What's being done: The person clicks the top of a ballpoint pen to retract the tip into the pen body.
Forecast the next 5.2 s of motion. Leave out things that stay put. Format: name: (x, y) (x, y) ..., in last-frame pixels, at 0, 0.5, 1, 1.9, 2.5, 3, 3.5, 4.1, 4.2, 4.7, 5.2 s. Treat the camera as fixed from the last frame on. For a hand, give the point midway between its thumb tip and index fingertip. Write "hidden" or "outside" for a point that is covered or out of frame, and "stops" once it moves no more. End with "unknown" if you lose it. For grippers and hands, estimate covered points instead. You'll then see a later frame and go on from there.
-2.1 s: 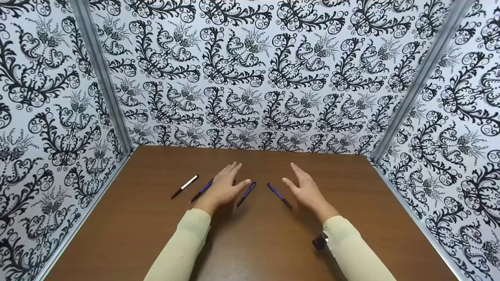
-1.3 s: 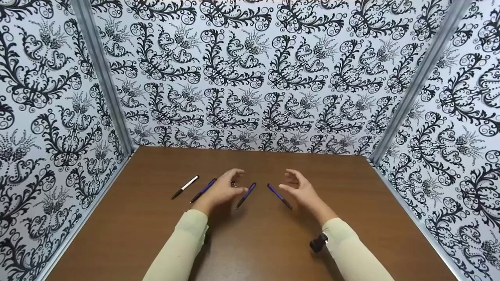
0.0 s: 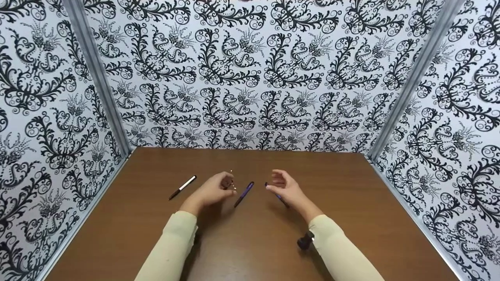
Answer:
left hand: (236, 188) (230, 186) (222, 184) (210, 181) (200, 181) (191, 180) (186, 182) (183, 184) (183, 185) (185, 188) (183, 191)
right hand: (271, 181) (262, 179) (253, 177) (243, 176) (233, 177) (225, 176) (214, 176) (210, 177) (210, 177) (210, 179) (204, 179)

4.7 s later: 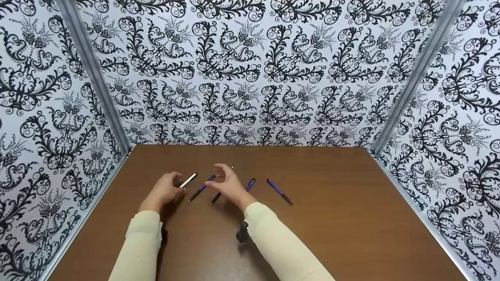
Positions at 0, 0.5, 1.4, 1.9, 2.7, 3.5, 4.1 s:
white and black ballpoint pen: (184, 184) (184, 184) (186, 183) (197, 179) (222, 177) (246, 179) (253, 181)
left hand: (185, 186) (184, 188) (185, 188) (197, 183) (224, 182) (245, 187) (253, 189)
right hand: (211, 176) (205, 177) (206, 177) (212, 173) (234, 169) (255, 168) (259, 169)

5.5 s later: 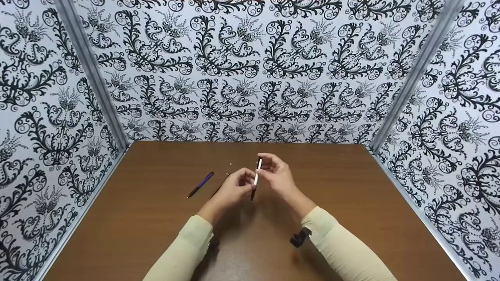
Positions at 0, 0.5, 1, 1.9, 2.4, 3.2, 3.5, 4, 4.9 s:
white and black ballpoint pen: (256, 179) (257, 178) (258, 177) (257, 177) (254, 177) (237, 177) (231, 178) (219, 178) (201, 175)
left hand: (257, 185) (258, 183) (259, 183) (257, 184) (253, 185) (237, 184) (229, 185) (217, 185) (199, 182)
right hand: (259, 165) (259, 164) (260, 162) (260, 163) (258, 164) (250, 171) (246, 174) (235, 177) (220, 178)

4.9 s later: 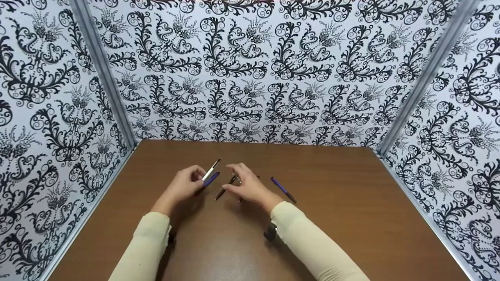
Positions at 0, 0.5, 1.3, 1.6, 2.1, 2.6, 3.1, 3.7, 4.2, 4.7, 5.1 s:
white and black ballpoint pen: (207, 175) (198, 174) (188, 173) (185, 175) (183, 176) (182, 179) (183, 179) stops
left hand: (205, 182) (196, 180) (187, 179) (186, 180) (182, 182) (181, 183) (182, 184) (188, 181) (203, 180) (204, 181) (206, 184)
right hand: (226, 178) (220, 179) (216, 179) (216, 179) (219, 179) (221, 179) (222, 179) (229, 177) (237, 177) (234, 176) (230, 173)

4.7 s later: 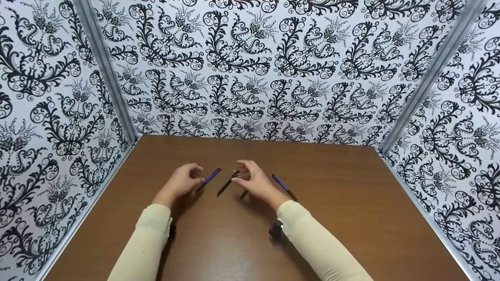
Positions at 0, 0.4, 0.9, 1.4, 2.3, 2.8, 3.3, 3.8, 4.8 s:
blue ballpoint pen with black grip: (208, 180) (208, 180) (208, 180) (209, 180) (224, 174) (237, 173) (249, 174) (258, 174) (263, 173)
left hand: (205, 178) (207, 180) (208, 184) (207, 184) (224, 179) (237, 179) (248, 181) (256, 181) (263, 181)
right hand: (235, 172) (231, 169) (229, 169) (228, 170) (241, 164) (253, 164) (263, 162) (269, 162) (266, 157)

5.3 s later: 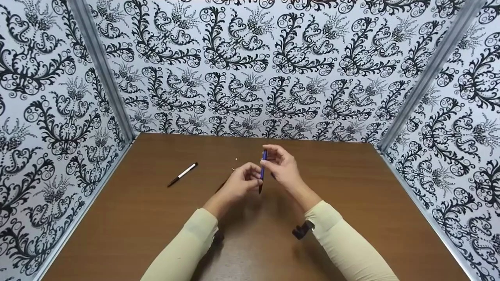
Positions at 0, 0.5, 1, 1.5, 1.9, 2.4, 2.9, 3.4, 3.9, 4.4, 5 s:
blue ballpoint pen with black grip: (262, 171) (264, 171) (264, 171) (264, 171) (263, 171) (255, 171) (244, 170) (233, 169) (222, 171) (212, 173) (207, 173)
left hand: (263, 180) (264, 180) (264, 179) (263, 180) (263, 180) (253, 179) (243, 177) (231, 177) (220, 178) (210, 179) (205, 179)
right hand: (264, 157) (265, 156) (265, 156) (265, 156) (265, 156) (266, 162) (262, 168) (260, 170) (254, 171) (250, 172) (247, 172)

